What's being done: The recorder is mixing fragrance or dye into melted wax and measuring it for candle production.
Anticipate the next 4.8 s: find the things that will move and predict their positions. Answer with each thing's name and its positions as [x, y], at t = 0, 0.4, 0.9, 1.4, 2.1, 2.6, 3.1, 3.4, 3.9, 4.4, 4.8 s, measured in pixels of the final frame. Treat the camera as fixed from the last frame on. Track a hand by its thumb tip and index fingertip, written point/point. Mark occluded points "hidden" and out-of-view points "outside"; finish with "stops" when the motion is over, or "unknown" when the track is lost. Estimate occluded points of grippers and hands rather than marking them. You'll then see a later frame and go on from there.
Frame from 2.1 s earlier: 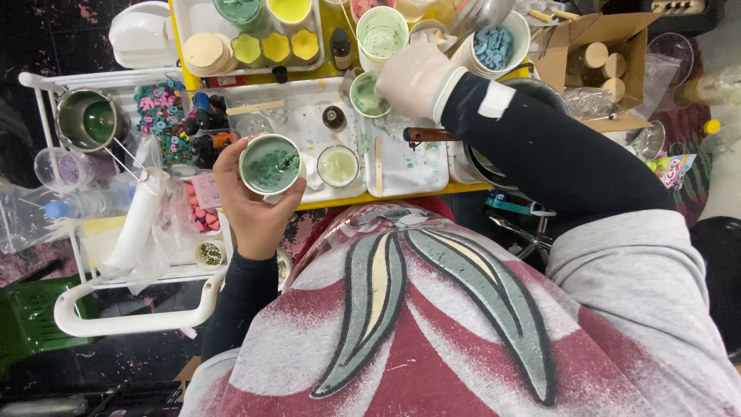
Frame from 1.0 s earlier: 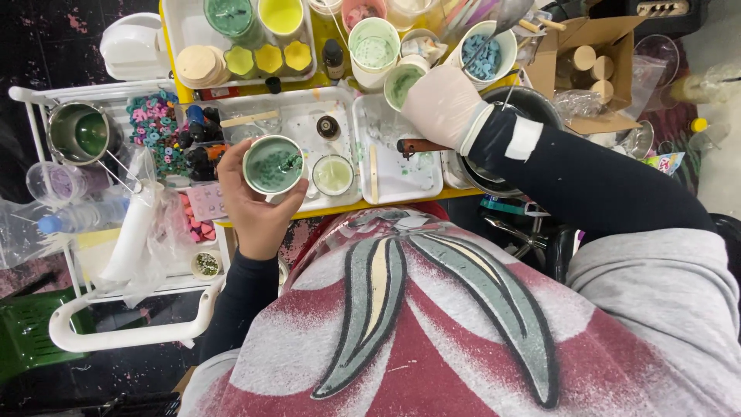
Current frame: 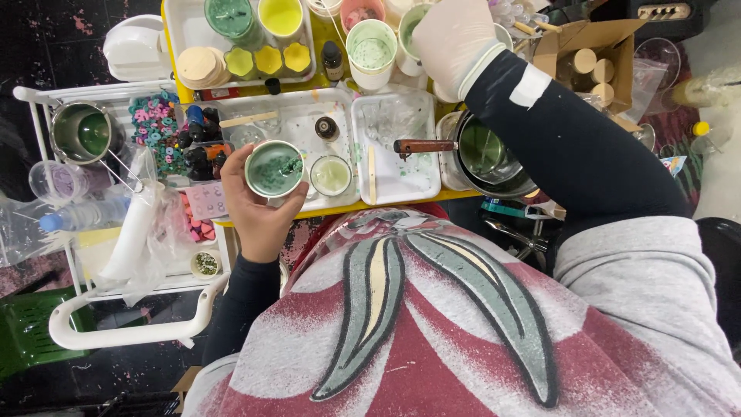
paper cup of dark green wax: [274, 169] [277, 170] [277, 170] [277, 170] [275, 170] [274, 171] [275, 171] [279, 174] [318, 171] [395, 174] [418, 172]
paper cup with pale green residue: [417, 32] [407, 49] [403, 72] [401, 81] [397, 90] [405, 67] [370, 31] [369, 42] [307, 53] stops
long metal spoon: hidden hidden hidden [430, 44] [440, 30] hidden hidden hidden hidden [599, 156] [605, 124]
left hand: [306, 186]/[252, 147] [309, 187]/[255, 147] [307, 187]/[255, 148] [306, 185]/[253, 148] [305, 185]/[253, 148] [304, 185]/[249, 149] [305, 186]/[250, 150] [310, 190]/[256, 151] [345, 192]/[296, 144] [416, 198]/[381, 147] [437, 203]/[398, 134]
right hand: [457, 71]/[446, 60] [429, 63]/[427, 62] [423, 84]/[419, 79] [414, 108]/[411, 106] [421, 96]/[416, 76] [444, 75]/[451, 63] [384, 68]/[406, 40] [388, 81]/[382, 31] [487, 82]/[512, 56] [683, 221]/[605, 165] [685, 132]/[646, 112]

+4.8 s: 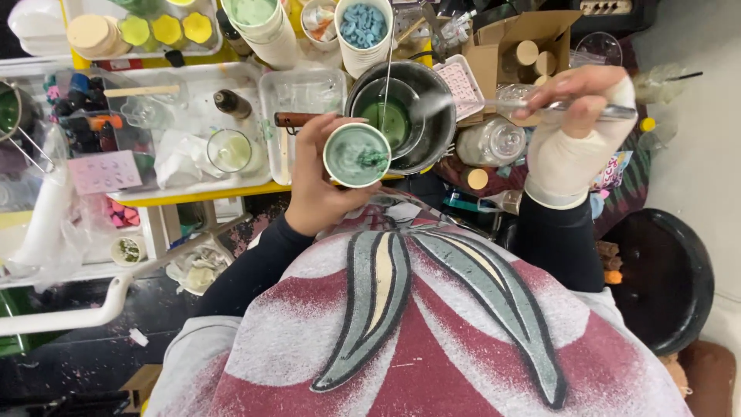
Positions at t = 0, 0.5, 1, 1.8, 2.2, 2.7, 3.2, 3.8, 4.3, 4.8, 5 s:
paper cup of dark green wax: [357, 155] [358, 154] [364, 148] [359, 141] [354, 137] [348, 135] [340, 133] [336, 131] [340, 131] stops
long metal spoon: [527, 107] [520, 154] [453, 180] [458, 160] [457, 133] [450, 129] [440, 121] [441, 117] [443, 119] [450, 131] [455, 131]
left hand: [378, 187]/[333, 116] [303, 125]/[353, 110] [333, 113]/[356, 114] [326, 110]/[351, 111] [316, 110]/[346, 107] [310, 110]/[337, 106] [292, 115]/[324, 111] [284, 121]/[311, 108] [296, 117]/[322, 111] [301, 114]/[334, 104] [301, 112]/[337, 101]
right hand: [592, 112]/[566, 95] [641, 207]/[591, 179] [559, 260]/[530, 217] [531, 165]/[508, 141] [515, 110]/[521, 63] [496, 99]/[502, 62] [479, 76]/[477, 84] [470, 80]/[484, 71] [478, 82]/[487, 85] [498, 94]/[498, 106] [504, 94]/[507, 109]

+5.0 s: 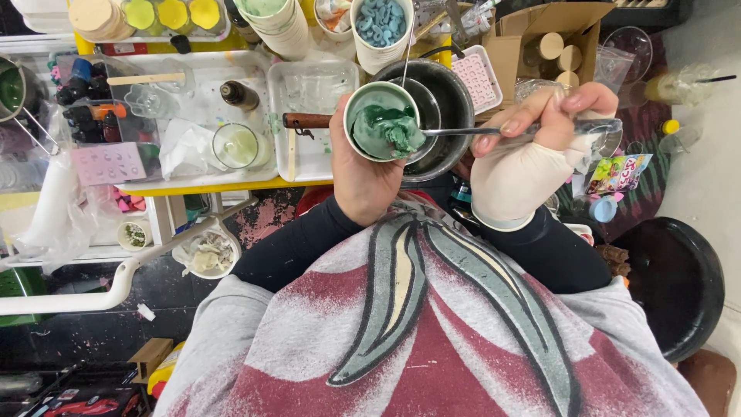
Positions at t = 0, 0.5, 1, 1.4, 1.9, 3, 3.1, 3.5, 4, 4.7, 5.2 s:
paper cup of dark green wax: [382, 122] [388, 120] [389, 124] [373, 122] [313, 127] [307, 138] [308, 138] [311, 136] [312, 139] [320, 136] [330, 130]
long metal spoon: [504, 131] [517, 127] [533, 128] [548, 128] [487, 143] [460, 127] [462, 129] [476, 116] [474, 108] [483, 109] [472, 108]
left hand: [339, 102]/[378, 92] [348, 98]/[386, 92] [349, 95]/[388, 91] [334, 97]/[377, 94] [266, 112]/[313, 98] [263, 122]/[310, 111] [263, 121]/[312, 111] [267, 118]/[316, 109] [269, 120]/[319, 111] [277, 114]/[329, 108] [287, 109]/[337, 102]
right hand: [562, 97]/[563, 112] [586, 91]/[581, 109] [611, 89]/[607, 108] [632, 95]/[632, 109] [527, 131]/[535, 131] [487, 116]/[487, 107] [491, 115]/[495, 101] [526, 93]/[518, 83] [508, 96]/[511, 91] [526, 80]/[529, 73] [497, 90]/[516, 77]

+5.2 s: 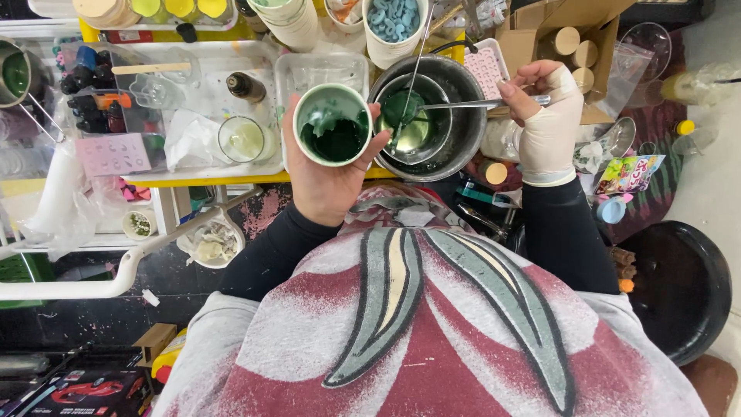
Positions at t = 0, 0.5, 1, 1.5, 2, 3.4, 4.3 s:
paper cup of dark green wax: [332, 125] [366, 109] [417, 93] [421, 98] [422, 97] [372, 173] [348, 143]
long metal spoon: [477, 104] [518, 108] stops
left hand: [288, 102]/[340, 97] [321, 83]/[379, 72] [352, 64]/[426, 52] [355, 72]/[424, 60] [356, 71]/[421, 61] [380, 200]/[360, 149] [341, 163]/[329, 117]
right hand: [504, 87]/[523, 74] [589, 113]/[591, 118] [400, 167]/[411, 144] [394, 156]/[403, 141] [414, 170]/[426, 168] [564, 104]/[569, 106] [448, 59]/[472, 46]

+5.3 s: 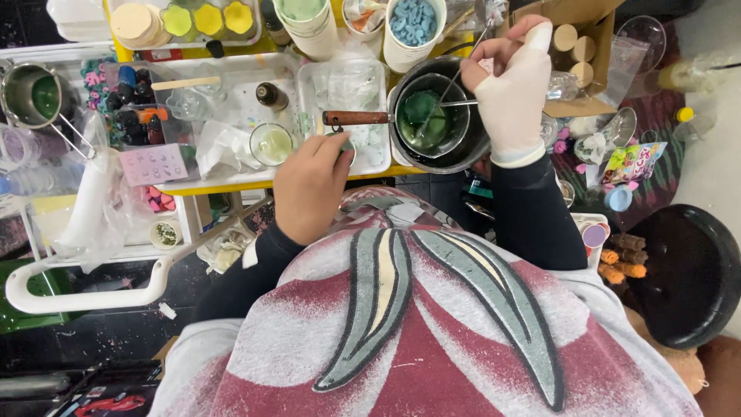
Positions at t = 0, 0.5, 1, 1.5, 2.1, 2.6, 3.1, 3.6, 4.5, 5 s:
long metal spoon: [461, 103] [461, 103] [461, 103] [501, 125] [466, 153] [468, 152] [494, 126] [491, 129] [500, 140] [512, 145]
thin metal stirring rod: [454, 79] [445, 98] [415, 93] [412, 106] [422, 112] [410, 98] [426, 88] [430, 134] [422, 129] [412, 142]
left hand: [351, 156]/[346, 136] [431, 121]/[434, 100] [415, 104]/[407, 101] [404, 102]/[409, 79] [420, 87]/[418, 77] [406, 86]/[404, 76] [410, 64]/[403, 59] [423, 127]/[426, 128] [400, 120]/[399, 128] [403, 136]/[404, 136]
right hand: [468, 63]/[509, 40] [436, 117]/[446, 101] [518, 126]/[534, 88] [503, 143]/[508, 128] [457, 190]/[458, 183] [464, 182]/[471, 180] [501, 133]/[494, 137] [509, 128]/[497, 134] [497, 169]/[494, 162] [505, 173]/[503, 166]

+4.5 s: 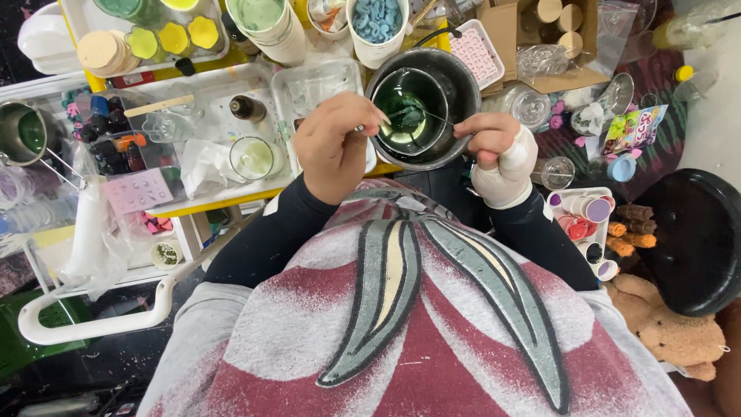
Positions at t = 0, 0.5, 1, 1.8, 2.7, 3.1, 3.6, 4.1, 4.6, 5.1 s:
long metal spoon: [446, 122] [456, 124] [439, 135] [430, 134] [409, 143] [411, 153] [408, 156] [409, 155] [447, 112] [447, 107]
thin metal stirring rod: [384, 119] [378, 134] [375, 136] [373, 129] [383, 81] [370, 79] [372, 82] [372, 85] [337, 93] [353, 103]
left hand: [370, 114]/[369, 121] [376, 130]/[375, 129] [360, 134]/[365, 132] [360, 127]/[364, 124] [389, 52]/[378, 45] [368, 39]/[357, 36] [366, 39]/[362, 38] [361, 58]/[361, 52] [316, 62]/[312, 56] [340, 90]/[334, 87]
right hand: [473, 153]/[471, 146] [480, 156]/[480, 150] [454, 175]/[461, 162] [458, 169]/[462, 157] [419, 203]/[423, 185] [424, 215]/[428, 196] [421, 217]/[426, 200] [422, 217]/[430, 195] [506, 123]/[495, 125] [509, 65]/[495, 75]

